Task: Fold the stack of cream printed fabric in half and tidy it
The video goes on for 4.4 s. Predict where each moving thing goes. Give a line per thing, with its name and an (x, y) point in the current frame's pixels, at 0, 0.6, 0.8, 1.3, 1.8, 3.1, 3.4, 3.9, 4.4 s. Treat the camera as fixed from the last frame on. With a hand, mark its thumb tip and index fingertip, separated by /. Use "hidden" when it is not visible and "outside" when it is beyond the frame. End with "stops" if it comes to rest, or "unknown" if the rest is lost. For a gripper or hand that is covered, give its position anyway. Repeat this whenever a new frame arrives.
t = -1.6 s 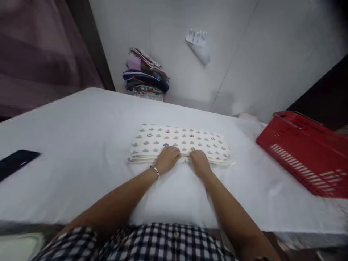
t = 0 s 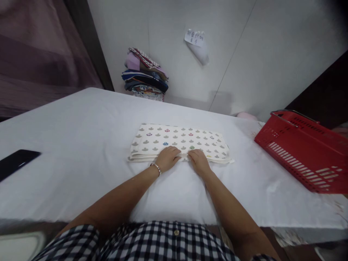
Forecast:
left hand: (180, 157)/(180, 154) (180, 152)/(179, 154) (180, 153)/(180, 153) (180, 155)/(178, 159) (181, 157)/(179, 160) (149, 158)/(156, 158) (147, 160)/(154, 158) (164, 155)/(163, 158) (161, 156)/(166, 158)
right hand: (189, 156)/(186, 154) (187, 156)/(186, 153) (188, 154)/(186, 153) (189, 154)/(187, 154) (187, 158)/(186, 155) (189, 160)/(185, 158) (188, 161)/(185, 159) (187, 163)/(185, 158) (187, 158)/(185, 159)

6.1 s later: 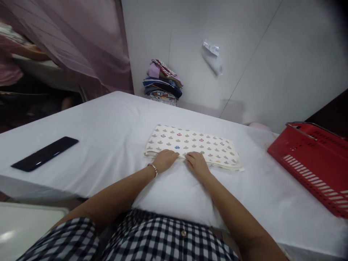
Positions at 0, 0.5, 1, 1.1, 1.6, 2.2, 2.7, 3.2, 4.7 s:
left hand: (176, 157)/(177, 157) (159, 154)/(164, 153) (143, 151)/(148, 148) (147, 152)/(150, 150) (147, 153)/(148, 155) (150, 153)/(150, 152) (145, 153)/(148, 152) (176, 159)/(177, 149) (175, 158)/(178, 150)
right hand: (186, 161)/(183, 158) (185, 161)/(182, 158) (185, 161)/(182, 158) (185, 161)/(181, 158) (185, 161)/(181, 158) (185, 161)/(181, 158) (185, 161)/(181, 157) (187, 160)/(185, 155) (236, 160)/(240, 164)

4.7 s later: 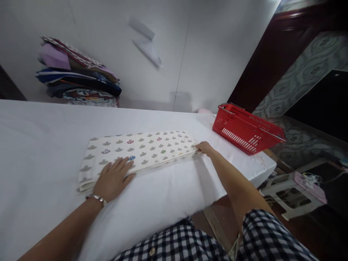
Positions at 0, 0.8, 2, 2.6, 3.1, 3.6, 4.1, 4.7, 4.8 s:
left hand: (133, 173)/(134, 163) (133, 174)/(133, 163) (154, 168)/(155, 162) (158, 161)/(158, 163) (167, 162)/(168, 162) (168, 162)/(169, 164) (168, 160)/(168, 163) (167, 166)/(168, 164) (166, 164)/(168, 163)
right hand: (195, 147)/(198, 150) (195, 149)/(198, 151) (180, 159)/(178, 157) (178, 158)/(174, 157) stops

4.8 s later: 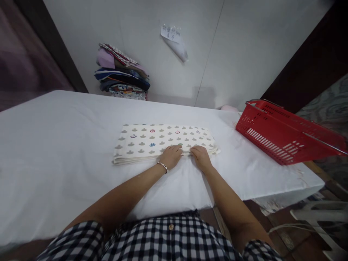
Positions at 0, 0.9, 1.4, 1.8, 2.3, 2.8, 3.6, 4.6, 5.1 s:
right hand: (192, 152)/(189, 150) (192, 152)/(189, 150) (191, 150)/(187, 148) (190, 152)/(187, 150) (190, 154)/(187, 150) (190, 152)/(187, 151) (200, 141)/(197, 139) (168, 137)/(166, 129) (150, 139)/(147, 131)

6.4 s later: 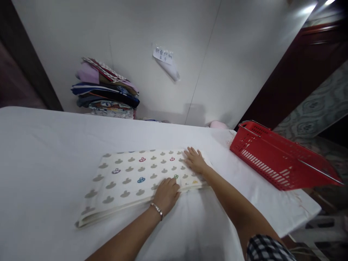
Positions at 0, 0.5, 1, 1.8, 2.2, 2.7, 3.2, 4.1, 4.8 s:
cream printed fabric stack: (158, 173) (158, 173) (160, 172) (165, 171) (166, 171) (167, 173) (170, 175) stops
left hand: (178, 191)/(178, 192) (178, 191)/(178, 193) (179, 190)/(179, 191) (179, 191)/(183, 188) (178, 192)/(180, 190) (178, 193)/(179, 191) (136, 205)/(143, 198) (148, 199)/(148, 201) (156, 195)/(156, 197)
right hand: (184, 160)/(184, 152) (202, 157)/(204, 153) (207, 167)/(212, 168) (214, 168)/(216, 168) (214, 169)/(217, 169) (195, 183)/(192, 174) (195, 184)/(193, 175) (168, 196)/(166, 197) (170, 192)/(168, 196)

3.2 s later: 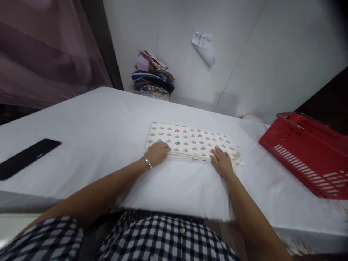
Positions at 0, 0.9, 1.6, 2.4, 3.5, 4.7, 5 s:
left hand: (167, 153)/(171, 152) (175, 152)/(174, 154) (180, 152)/(180, 154) (180, 155)/(179, 156) (158, 155)/(158, 154) (178, 154)/(183, 152) (178, 155)/(183, 152)
right hand: (212, 156)/(211, 150) (189, 154)/(187, 156) (190, 153)/(188, 155) (188, 156)/(185, 155) (188, 157)/(185, 157) (219, 161)/(216, 156) (231, 161)/(228, 158)

